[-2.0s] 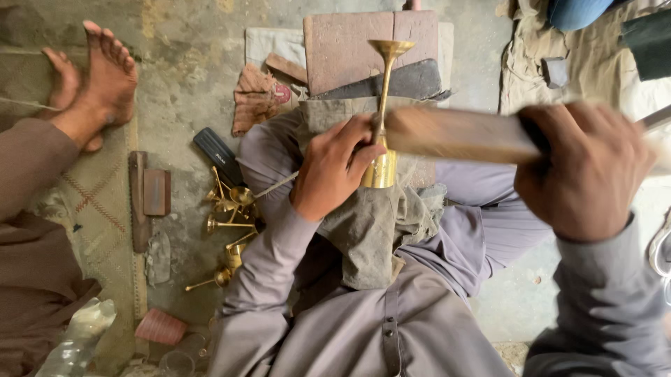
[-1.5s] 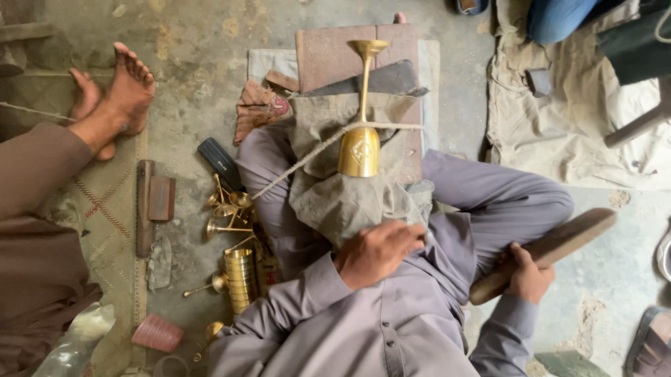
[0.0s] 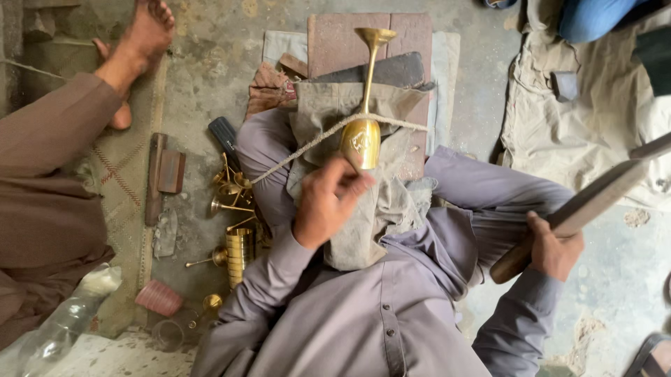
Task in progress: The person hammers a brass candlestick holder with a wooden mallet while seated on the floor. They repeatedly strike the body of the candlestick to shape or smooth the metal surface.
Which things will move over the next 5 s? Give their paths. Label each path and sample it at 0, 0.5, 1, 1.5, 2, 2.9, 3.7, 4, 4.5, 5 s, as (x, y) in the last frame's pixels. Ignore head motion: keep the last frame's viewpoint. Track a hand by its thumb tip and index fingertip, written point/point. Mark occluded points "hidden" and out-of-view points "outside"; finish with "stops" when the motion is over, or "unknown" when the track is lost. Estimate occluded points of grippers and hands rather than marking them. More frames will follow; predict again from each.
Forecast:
wooden mallet stick: (571, 218) (548, 85) (454, 35) (462, 37) (457, 36) (519, 129) (509, 123) (516, 110) (511, 110) (507, 106)
small metal chisel: (349, 178) (354, 92) (350, 96) (354, 97) (352, 99) (399, 109) stops
left hand: (371, 177)/(361, 170) (369, 111)/(354, 84) (365, 112)/(349, 95) (366, 111)/(354, 88) (367, 111)/(351, 103) (392, 130)/(400, 100) (391, 132)/(397, 104) (390, 133)/(399, 103) (391, 131)/(394, 103) (391, 132)/(393, 104)
right hand: (534, 213)/(554, 213) (503, 126)/(524, 108) (476, 36)/(459, 16) (484, 41)/(477, 16) (474, 45)/(470, 29) (511, 153)/(524, 132) (491, 144)/(502, 122) (497, 138)/(510, 111) (498, 131)/(505, 102) (509, 118)/(511, 93)

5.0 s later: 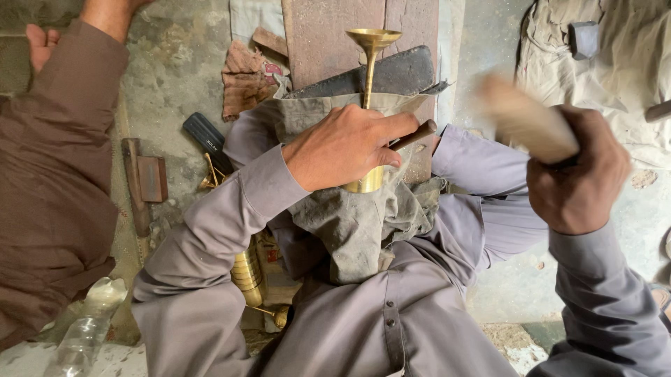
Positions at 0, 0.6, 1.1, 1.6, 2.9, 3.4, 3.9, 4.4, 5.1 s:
wooden mallet stick: (543, 132) (550, 125) (533, 126) (529, 124) (552, 89) (537, 81) (533, 83) outside (542, 45)
small metal chisel: (412, 136) (410, 135) (407, 134) (401, 133) (392, 124) (387, 118) (386, 118) (383, 113) (379, 113)
left hand: (402, 162)/(405, 130) (402, 162)/(409, 124) (400, 163)/(409, 123) (400, 160)/(394, 128) (398, 152)/(383, 126) (391, 150)/(383, 117) (393, 146)/(380, 115) (392, 142)/(379, 111) (390, 140)/(375, 113)
right hand: (544, 145)/(552, 119) (542, 149)/(548, 113) (552, 141)/(543, 112) (561, 134)/(547, 104) (579, 102)/(576, 60) (569, 89)/(558, 41) (595, 88)/(560, 58) (550, 71)/(551, 53) (552, 47)/(544, 17)

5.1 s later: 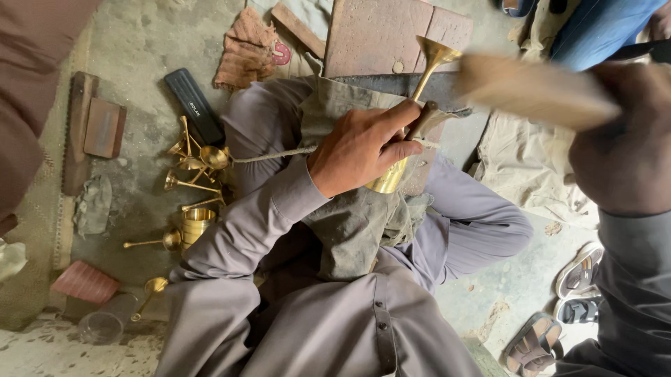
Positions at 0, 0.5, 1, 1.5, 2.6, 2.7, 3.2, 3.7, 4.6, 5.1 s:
wooden mallet stick: (577, 101) (564, 102) (554, 105) (581, 88) (619, 63) (542, 93) (593, 62) (579, 61) (596, 68) (588, 68)
small metal chisel: (418, 121) (418, 124) (412, 127) (411, 125) (402, 126) (402, 136) (400, 130) (400, 128) (395, 130) (392, 134)
left hand: (422, 149)/(414, 120) (423, 151)/(415, 120) (423, 151)/(410, 124) (418, 150)/(404, 125) (415, 148)/(398, 131) (417, 151)/(398, 132) (414, 148)/(395, 137) (412, 147)/(396, 134) (412, 148)/(392, 138) (410, 150)/(391, 142)
right hand: (581, 104)/(587, 80) (604, 124)/(588, 84) (590, 116)/(585, 69) (579, 96)/(576, 76) (586, 88)/(569, 55) (581, 82)/(563, 54) (577, 77)/(556, 55) (580, 90)/(567, 52) (564, 92)/(598, 35) (572, 98)/(557, 76)

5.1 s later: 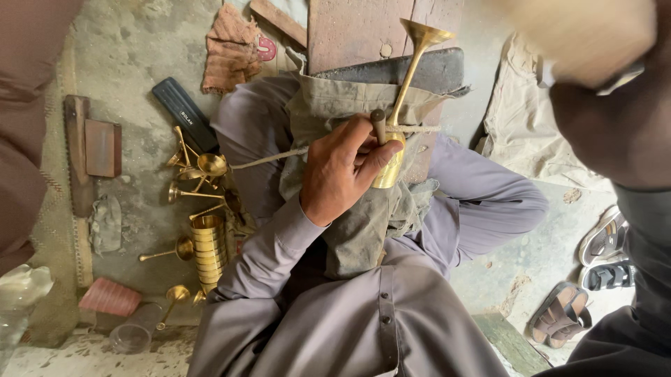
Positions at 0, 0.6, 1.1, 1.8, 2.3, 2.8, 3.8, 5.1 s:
wooden mallet stick: (592, 37) (529, 58) (541, 170) (509, 219) (509, 214) (537, 153) (548, 97) (513, 121)
small metal chisel: (379, 128) (374, 125) (253, 170) (284, 209) (337, 164) (432, 95) (441, 103) (442, 115)
left hand: (399, 144)/(379, 136) (392, 142)/(369, 141) (279, 173)/(264, 175) (313, 218)/(291, 205) (358, 178)/(342, 159) (441, 123)/(428, 96) (443, 129)/(434, 102) (446, 134)/(439, 110)
right hand: (576, 73)/(557, 49) (564, 89)/(556, 70) (503, 192)/(522, 188) (480, 221)/(483, 219) (479, 220)/(480, 221) (497, 182)/(504, 172) (548, 131)/(567, 103) (536, 147)/(547, 119)

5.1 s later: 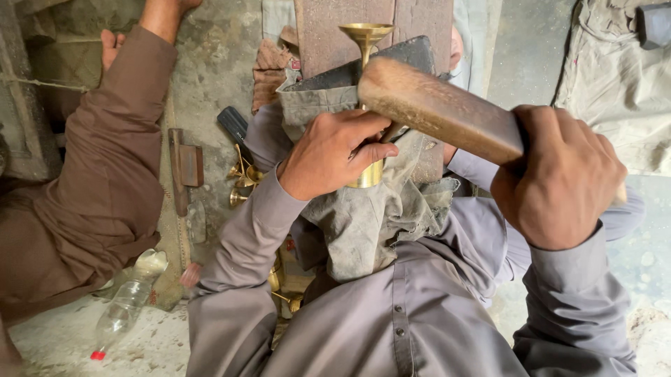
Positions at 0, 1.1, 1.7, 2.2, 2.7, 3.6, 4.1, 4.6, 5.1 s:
wooden mallet stick: (482, 128) (476, 134) (513, 104) (474, 115) (502, 115) (480, 123) (526, 131) (551, 118) (524, 144)
small metal chisel: (390, 133) hidden (360, 143) (365, 140) (385, 144) (394, 146) (387, 147) (388, 146) (386, 151)
left hand: (397, 151)/(387, 129) (384, 165)/(378, 146) (369, 166)/(368, 139) (370, 165)/(363, 142) (387, 168)/(387, 133) (390, 175)/(381, 147) (388, 174)/(384, 143) (388, 173)/(378, 144) (389, 178)/(380, 148)
right hand: (526, 154)/(521, 120) (505, 135)/(512, 116) (488, 166)/(533, 121) (478, 142)/(501, 90) (496, 154)/(529, 123) (513, 141)/(517, 120) (501, 149)/(537, 134) (512, 153)/(549, 139) (544, 160)/(530, 121)

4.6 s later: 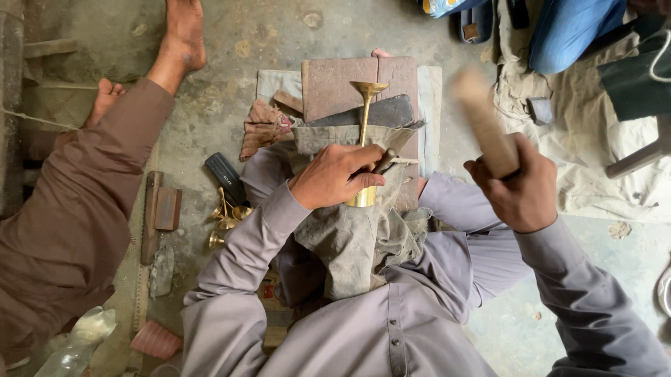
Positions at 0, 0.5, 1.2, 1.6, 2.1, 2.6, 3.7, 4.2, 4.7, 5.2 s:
wooden mallet stick: (493, 141) (478, 161) (494, 126) (490, 149) (521, 98) (500, 118) (491, 140) (519, 89) (484, 107) (487, 91)
small metal chisel: (384, 162) (382, 167) (382, 158) (382, 163) (382, 157) (382, 155) (378, 159) (377, 153) stops
right hand: (471, 167)/(493, 157) (492, 172)/(480, 144) (485, 152)/(497, 125) (503, 158)/(489, 132) (479, 146)/(498, 114) (489, 141)/(496, 113) (503, 139)/(494, 129) (474, 139)/(496, 105) (479, 128)/(488, 101) (466, 132)/(481, 90)

